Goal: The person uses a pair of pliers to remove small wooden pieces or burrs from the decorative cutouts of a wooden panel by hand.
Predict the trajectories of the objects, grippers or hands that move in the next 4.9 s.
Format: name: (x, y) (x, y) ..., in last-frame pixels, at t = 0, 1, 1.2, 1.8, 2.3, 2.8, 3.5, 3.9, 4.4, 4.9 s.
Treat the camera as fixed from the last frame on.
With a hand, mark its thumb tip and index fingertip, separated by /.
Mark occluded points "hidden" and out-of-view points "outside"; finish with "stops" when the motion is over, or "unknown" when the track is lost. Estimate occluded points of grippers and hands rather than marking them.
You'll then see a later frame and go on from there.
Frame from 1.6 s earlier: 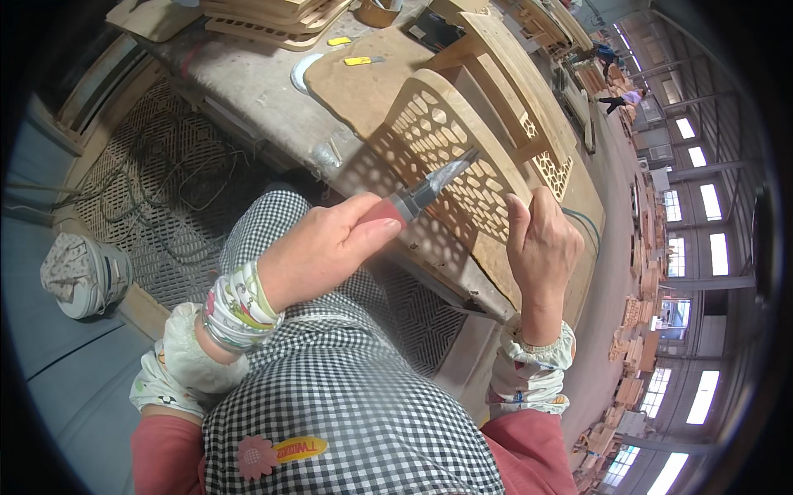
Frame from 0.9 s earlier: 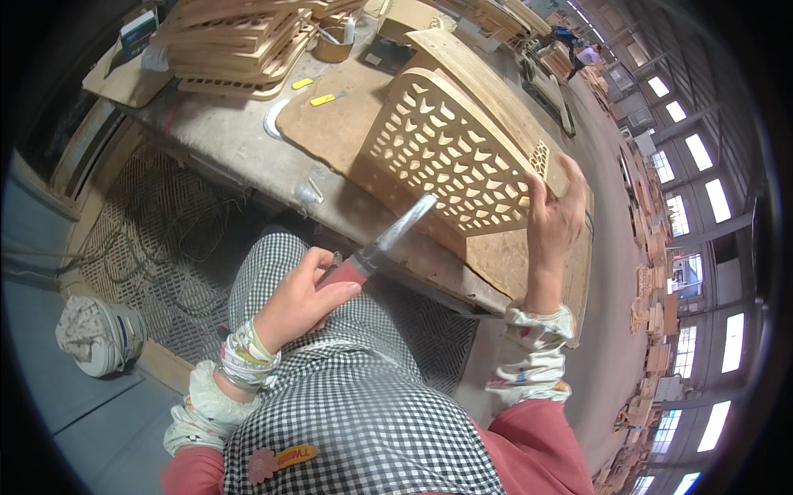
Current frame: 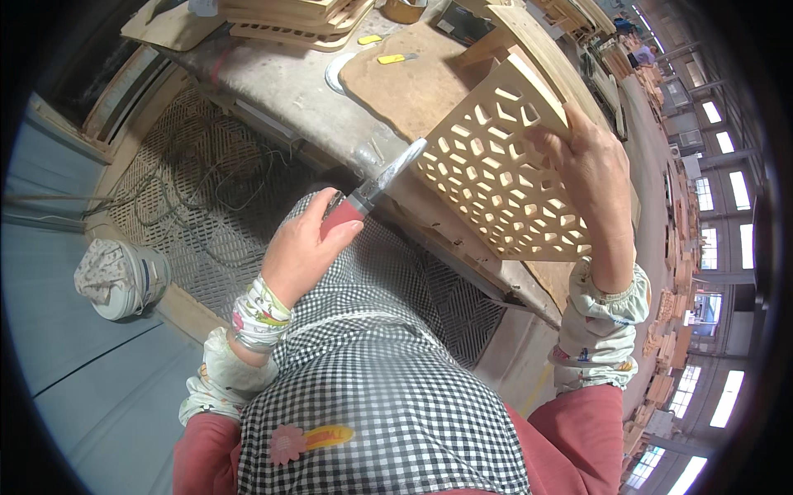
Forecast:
wooden panel with decorative cutouts: (511, 173) (503, 169) (502, 166) (506, 165) (512, 173) (536, 139) (511, 129) (503, 142) (489, 125) (486, 131)
red-handled tool with metal tip: (358, 203) (376, 207) (371, 201) (384, 194) (382, 194) (351, 262) (364, 256) (372, 251) (365, 255) (361, 255)
left hand: (355, 228)/(334, 198) (373, 225)/(362, 208) (360, 212)/(365, 213) (381, 215)/(366, 195) (381, 214)/(364, 199) (349, 281)/(324, 267) (360, 269)/(341, 270) (369, 263)/(347, 264) (359, 267)/(345, 265) (352, 267)/(342, 266)
right hand: (545, 131)/(566, 140) (538, 137)/(564, 145) (539, 136)/(565, 144) (534, 145)/(558, 135) (543, 140)/(567, 142) (624, 128)/(618, 127) (581, 201)/(595, 186) (584, 216)/(597, 199) (555, 160)/(592, 123) (550, 165)/(565, 159)

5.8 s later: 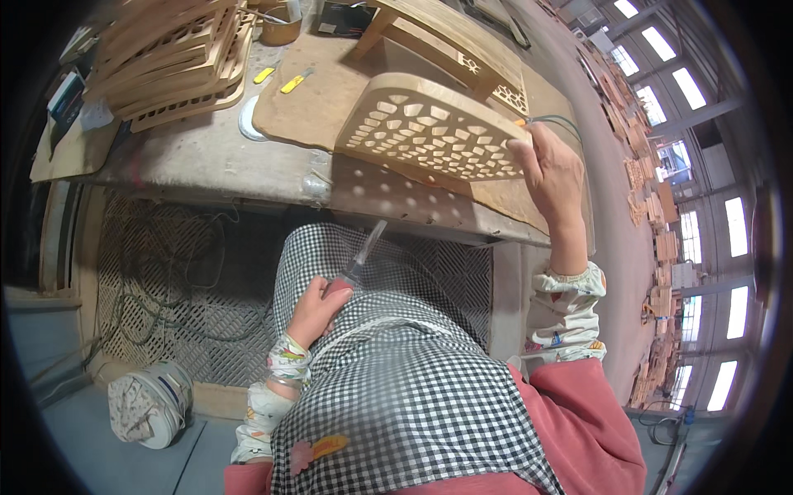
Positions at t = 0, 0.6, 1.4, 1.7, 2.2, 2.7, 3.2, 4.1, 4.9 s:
wooden panel with decorative cutouts: (434, 134) (414, 153) (418, 151) (417, 152) (433, 134) (453, 113) (431, 150) (438, 145) (430, 149)
red-handled tool with metal tip: (347, 278) (386, 224) (396, 220) (399, 211) (373, 278) (357, 275) (347, 252) (375, 205) (366, 208)
left hand: (345, 290)/(338, 294) (381, 242)/(376, 260) (395, 235)/(392, 248) (393, 224)/(397, 250) (374, 288)/(368, 296) (363, 290)/(353, 287) (355, 266)/(331, 270) (383, 223)/(357, 225) (375, 224)/(353, 226)
right hand: (511, 140)/(526, 145) (486, 172)/(520, 181) (490, 169)/(523, 178) (491, 170)/(522, 178) (526, 140)/(560, 122) (537, 151)/(536, 138) (475, 137)/(479, 122) (471, 127)/(465, 122) (480, 148)/(467, 130)

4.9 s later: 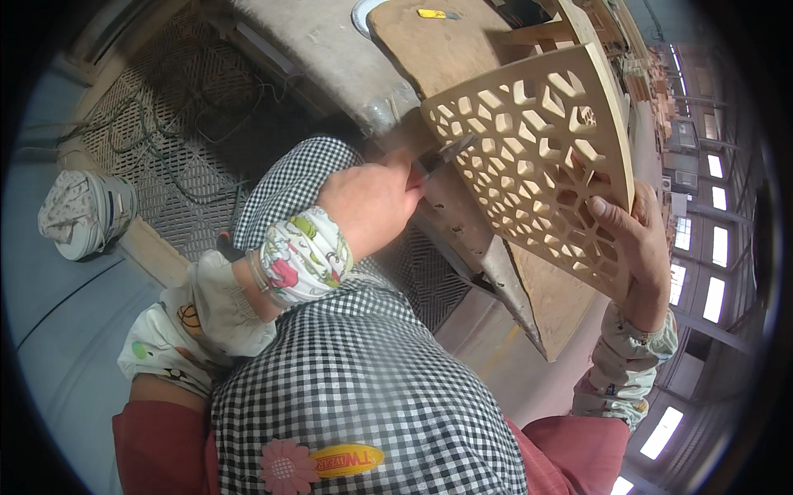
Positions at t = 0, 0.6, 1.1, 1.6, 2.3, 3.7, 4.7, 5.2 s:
wooden panel with decorative cutouts: (535, 163) (535, 165) (539, 168) (540, 167) (538, 164) (534, 167) (542, 179) (538, 168)
red-handled tool with metal tip: (420, 168) (415, 161) (412, 161) (400, 160) (407, 145) (481, 248) (478, 238) (476, 251)
left hand: (416, 190)/(392, 176) (412, 184)/(387, 166) (409, 185)/(384, 168) (391, 166)/(374, 195) (402, 141)/(389, 182) (476, 257)/(456, 273) (476, 244)/(457, 257) (471, 256)/(451, 272)
right hand: (590, 204)/(578, 177) (586, 211)/(580, 189) (589, 215)/(583, 197) (593, 213)/(589, 194) (593, 226)/(589, 208) (615, 245)/(604, 275) (600, 250)/(604, 280) (616, 242)/(607, 268)

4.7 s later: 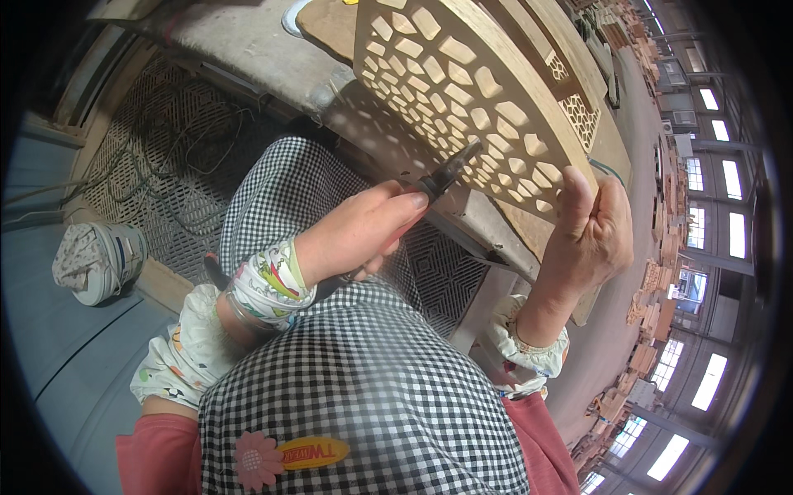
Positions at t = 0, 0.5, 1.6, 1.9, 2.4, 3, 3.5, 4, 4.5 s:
wooden panel with decorative cutouts: (461, 105) (463, 99) (481, 100) (481, 97) (481, 99) (481, 96) (467, 92) (468, 92) (473, 88)
red-handled tool with metal tip: (424, 191) (422, 203) (375, 165) (383, 159) (380, 156) (360, 161) (366, 155) (358, 147) (363, 145)
left hand: (417, 195)/(410, 217) (414, 209)/(404, 232) (364, 172)/(361, 180) (376, 166)/(366, 175) (375, 157)/(373, 186) (357, 178)/(338, 178) (367, 168)/(347, 160) (357, 161)/(337, 149) (361, 152)/(353, 175)
right hand: (553, 161)/(582, 204) (576, 150)/(583, 189) (569, 168)/(572, 155) (573, 179)/(572, 162) (575, 175)/(575, 158) (574, 162)/(574, 147) (572, 160)/(568, 144) (566, 157)/(564, 141) (569, 155)/(570, 145)

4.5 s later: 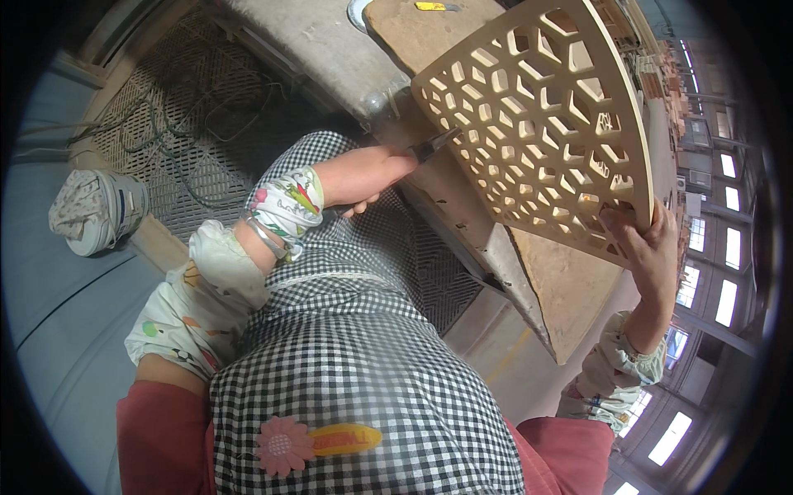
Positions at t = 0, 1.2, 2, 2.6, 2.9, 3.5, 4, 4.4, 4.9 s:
wooden panel with decorative cutouts: (539, 126) (528, 152) (573, 131) (585, 156) (597, 159) (604, 161) (595, 151) (589, 152) (598, 161)
red-handled tool with metal tip: (414, 155) (417, 180) (362, 211) (438, 208) (475, 206) (481, 187) (469, 216) (483, 208) (479, 217)
left hand: (412, 161)/(395, 182) (414, 191)/(407, 193) (348, 235)/(337, 224) (433, 234)/(412, 215) (464, 229)/(443, 204) (474, 214)/(457, 200) (450, 244)/(427, 226) (476, 237)/(447, 215) (470, 233)/(447, 234)
right hand: (613, 215)/(615, 205) (613, 236)/(619, 231) (652, 229)/(652, 218) (663, 252)/(660, 245) (656, 254)/(656, 247) (652, 258)/(657, 248) (644, 242)/(655, 234) (639, 245)/(653, 239) (653, 254)/(650, 254)

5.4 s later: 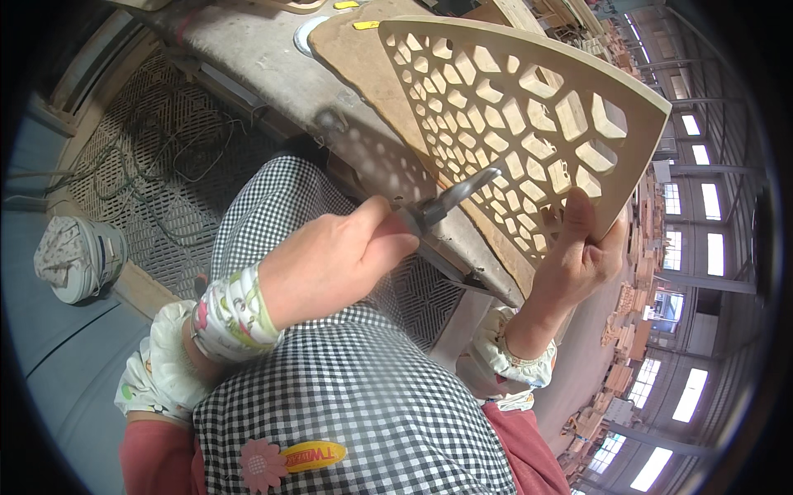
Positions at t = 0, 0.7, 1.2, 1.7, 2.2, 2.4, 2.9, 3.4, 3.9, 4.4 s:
wooden panel with decorative cutouts: (511, 126) (512, 136) (521, 143) (519, 139) (498, 136) (498, 131) (518, 150) (484, 154) (504, 146) (497, 146)
red-handled tool with metal tip: (414, 219) (431, 213) (412, 231) (410, 237) (424, 215) (429, 211) (382, 260) (411, 249) (409, 246) (375, 255)
left hand: (408, 245)/(389, 234) (420, 221)/(408, 247) (405, 241)/(390, 260) (399, 262)/(375, 250) (421, 241)/(392, 223) (424, 253)/(418, 230) (371, 284)/(357, 273) (397, 271)/(390, 260) (387, 272)/(377, 263) (362, 292)/(341, 274)
right hand: (575, 189)/(584, 188) (577, 207)/(589, 198) (579, 216)/(590, 206) (578, 210)/(583, 206) (539, 198)/(563, 201) (537, 195)/(562, 201) (572, 226)/(579, 227) (533, 231)/(555, 240) (560, 222)/(571, 225) (553, 222)/(567, 224)

